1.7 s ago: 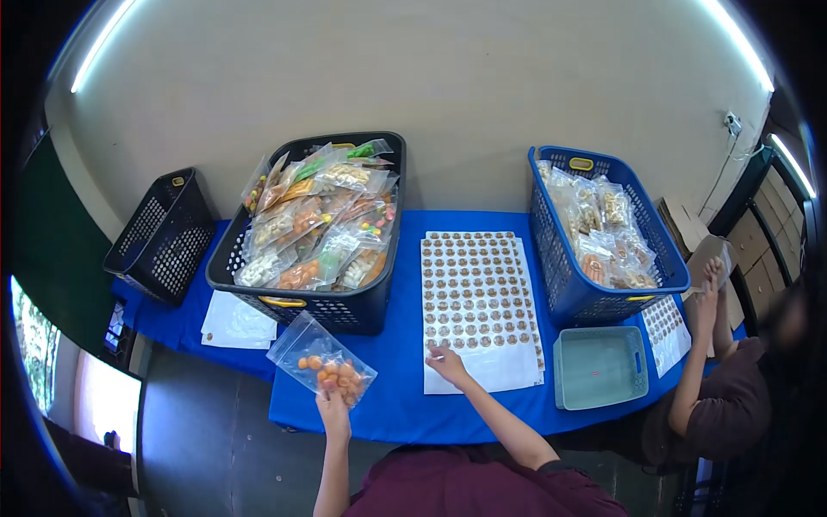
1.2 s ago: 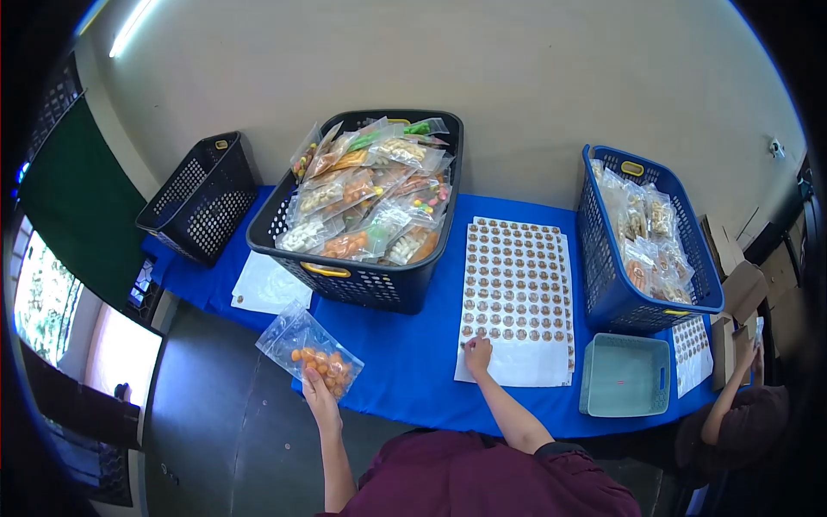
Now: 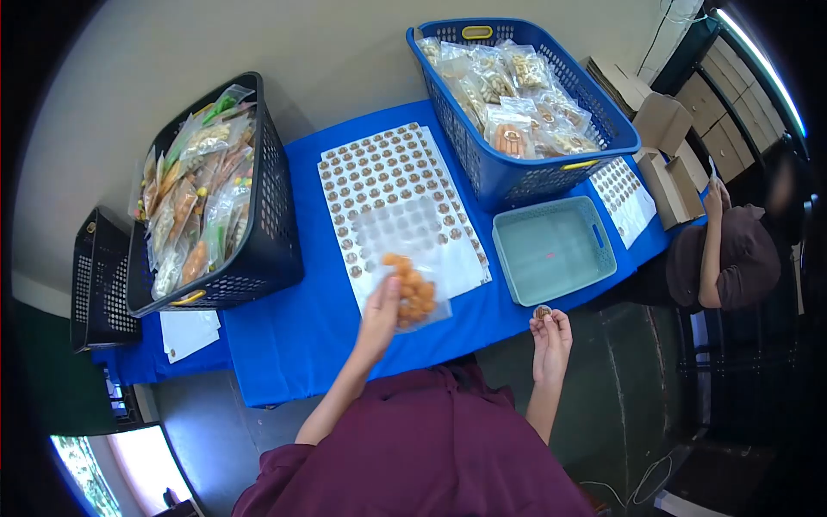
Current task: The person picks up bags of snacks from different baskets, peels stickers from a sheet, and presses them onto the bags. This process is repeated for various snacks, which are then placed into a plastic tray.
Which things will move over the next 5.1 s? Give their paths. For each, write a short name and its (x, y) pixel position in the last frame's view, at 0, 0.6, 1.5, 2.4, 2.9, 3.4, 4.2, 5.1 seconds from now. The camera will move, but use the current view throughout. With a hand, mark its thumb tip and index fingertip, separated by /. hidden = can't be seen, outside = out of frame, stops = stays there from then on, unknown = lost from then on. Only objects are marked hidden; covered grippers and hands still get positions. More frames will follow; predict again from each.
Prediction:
clear zip bag of orange snack balls: (404, 271) (505, 268) (550, 251) (566, 250) (574, 257) (566, 261) (547, 251) (459, 266)
round brown sticker: (543, 313) (511, 275) (553, 257) (567, 258) (575, 263) (568, 268) (550, 259) (459, 275)
left hand: (393, 279)/(412, 276) (495, 270)/(494, 265) (553, 262)/(544, 249) (565, 253)/(559, 246) (573, 259)/(565, 254) (565, 264)/(556, 259) (548, 256)/(541, 247) (458, 275)/(452, 259)
right hand: (549, 316)/(550, 313) (521, 276)/(520, 267) (568, 258)/(578, 248) (578, 249)/(573, 250) (585, 252)/(578, 255) (577, 255)/(570, 259) (558, 259)/(549, 259) (466, 272)/(464, 277)

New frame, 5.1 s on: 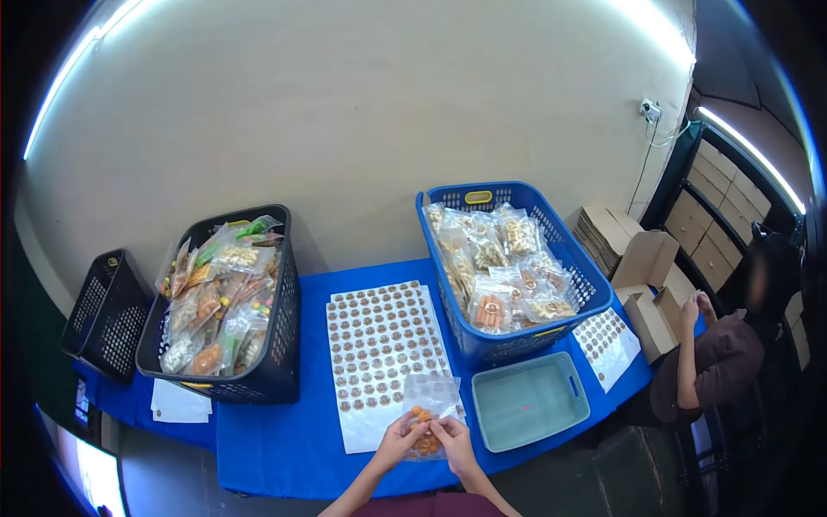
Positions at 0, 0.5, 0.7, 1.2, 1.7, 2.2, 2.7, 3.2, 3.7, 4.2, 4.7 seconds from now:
clear zip bag of orange snack balls: (428, 419) (388, 429) (383, 432) (390, 430) (409, 406) (391, 416) (419, 430) (397, 387) (471, 419) (495, 425) (470, 414)
round brown sticker: (426, 425) (390, 437) (376, 441) (383, 436) (395, 417) (380, 428) hidden hidden hidden hidden hidden
left hand: (425, 425)/(424, 412) (382, 430)/(387, 423) (371, 432)/(380, 425) (383, 438)/(379, 413) (386, 416)/(390, 394) (358, 401)/(365, 389) (409, 416)/(412, 415) (386, 358)/(394, 362) (499, 392)/(497, 391) (515, 414)/(514, 411) (478, 399)/(478, 403)
right hand: (433, 424)/(431, 427) (386, 438)/(387, 435) (381, 443)/(381, 440) (392, 439)/(390, 440) (404, 410)/(401, 417) (380, 434)/(383, 428) (422, 427)/(431, 422) (452, 425)/(461, 427) (510, 423)/(510, 414) (528, 416)/(530, 414) (513, 432)/(520, 433)

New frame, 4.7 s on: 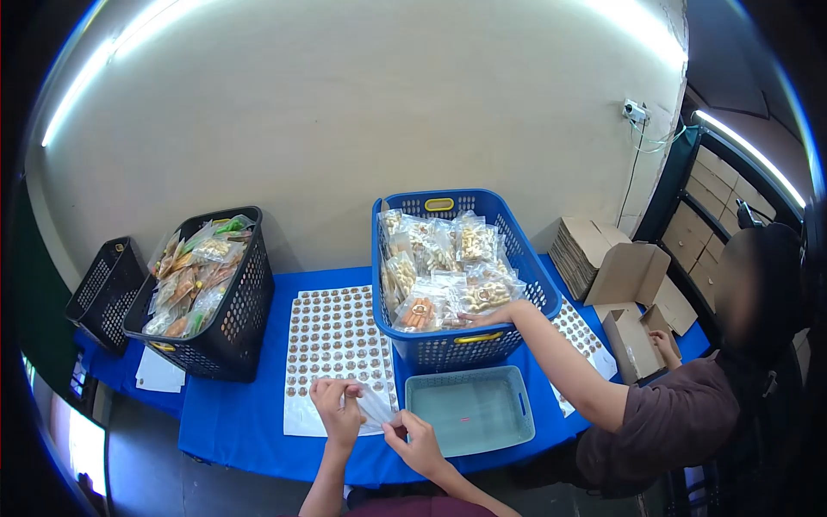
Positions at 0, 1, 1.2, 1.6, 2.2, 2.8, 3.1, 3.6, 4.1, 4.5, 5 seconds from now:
clear zip bag of orange snack balls: (368, 406) (429, 397) (424, 390) (459, 397) (486, 412) (412, 278) (443, 307) stops
round brown sticker: hidden (434, 404) (427, 396) (464, 396) (491, 418) (427, 285) hidden hidden hidden hidden hidden
clear zip bag of orange snack balls: (177, 327) (177, 327) (177, 327) (177, 327) (177, 327) (177, 327) (177, 327) (177, 327) (177, 327) (179, 322) (161, 300)
left hand: (352, 385)/(353, 389) (411, 391)/(432, 394) (409, 380)/(429, 392) (449, 416)/(453, 414) (472, 442)/(475, 431) (423, 329)/(403, 306) (421, 416)/(419, 394) (248, 380)/(253, 375) (162, 337)/(165, 333) (194, 322)/(191, 309) (158, 291)/(159, 294)
right hand: (386, 427)/(397, 432) (451, 423)/(440, 417) (449, 436)/(439, 435) (473, 432)/(463, 439) (493, 446)/(484, 450) (524, 454)/(518, 454) (502, 450)/(496, 454) (376, 420)/(378, 425) (309, 426)/(310, 427) (316, 445)/(317, 446) (296, 453)/(298, 453)

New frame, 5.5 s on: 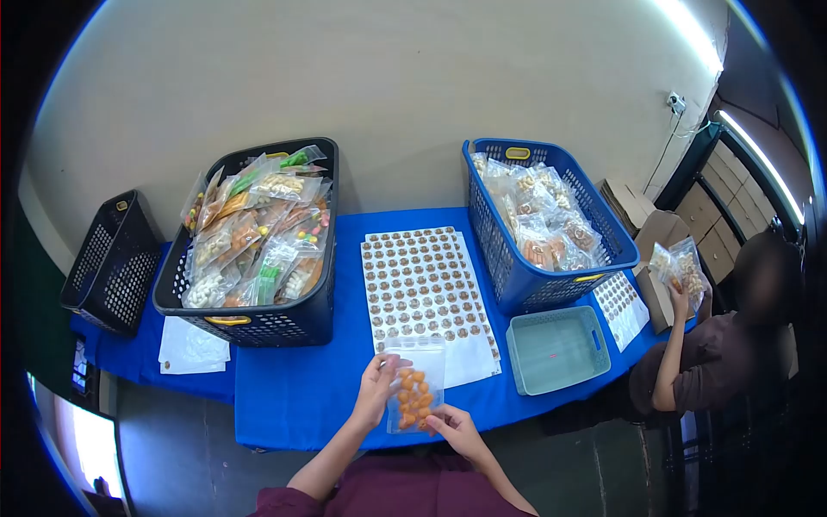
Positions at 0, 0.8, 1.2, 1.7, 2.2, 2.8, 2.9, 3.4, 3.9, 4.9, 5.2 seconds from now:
clear zip bag of orange snack balls: (415, 386) (282, 401) (282, 415) (288, 402) (345, 373) (482, 338) (487, 330) (551, 302) (581, 326) (587, 333) (604, 334)
round brown sticker: hidden (383, 340) (383, 340) (380, 347) (392, 385) (511, 385) (522, 371) (593, 316) (592, 333) (601, 336) (614, 338)
left hand: (394, 362)/(401, 362) (283, 409)/(271, 396) (283, 422)/(271, 412) (293, 409)/(279, 397) (355, 385)/(335, 368) (480, 352)/(473, 337) (483, 340)/(474, 327) (549, 312)/(539, 298) (572, 336)/(564, 325) (589, 341)/(580, 331) (600, 343)/(595, 333)
right hand: (429, 421)/(425, 418) (391, 366)/(392, 363) (381, 353)/(382, 341) (380, 355)/(384, 346) (394, 382)/(394, 382) (511, 386)/(511, 383) (522, 374)/(521, 371) (589, 320)/(588, 308) (593, 336)/(595, 322) (611, 341)/(618, 330) (609, 338)/(607, 326)

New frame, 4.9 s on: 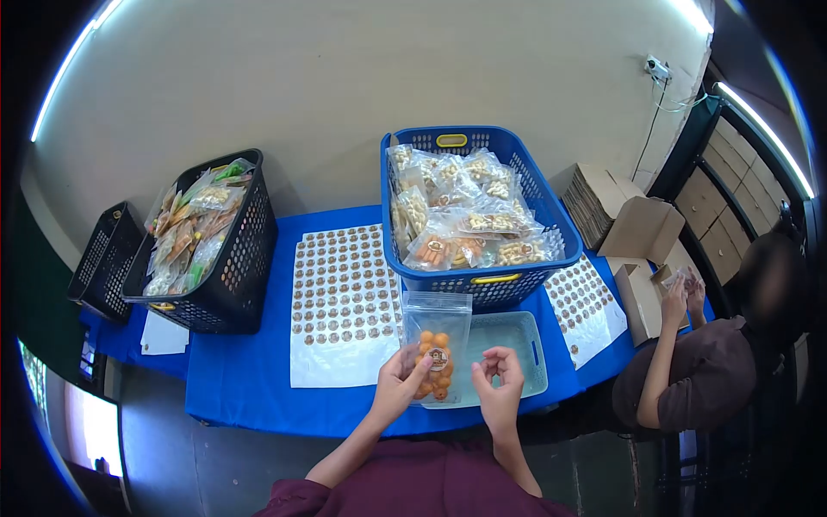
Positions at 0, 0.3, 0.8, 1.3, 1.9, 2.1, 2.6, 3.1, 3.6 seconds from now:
clear zip bag of orange snack balls: (434, 350) (452, 356) (459, 346) (454, 345) (447, 349) (447, 347) (452, 354) (429, 359) (458, 355)
round brown sticker: (437, 358) (451, 364) (462, 362) (464, 362) (446, 360) (446, 359) (452, 367) (429, 367) (460, 363)
left hand: (431, 361)/(431, 347) (445, 367)/(446, 353) (457, 363)/(451, 351) (441, 351)/(445, 336) (438, 359)/(439, 341) (439, 357)/(440, 339) (442, 370)/(441, 349) (422, 362)/(420, 347) (451, 363)/(451, 346)
right hand: (470, 366)/(485, 353) (456, 363)/(467, 345) (471, 361)/(479, 355) (478, 359)/(475, 358) (455, 359)/(456, 358) (455, 356)/(459, 356) (455, 356)/(475, 331) (436, 362)/(440, 345) (461, 367)/(465, 345)

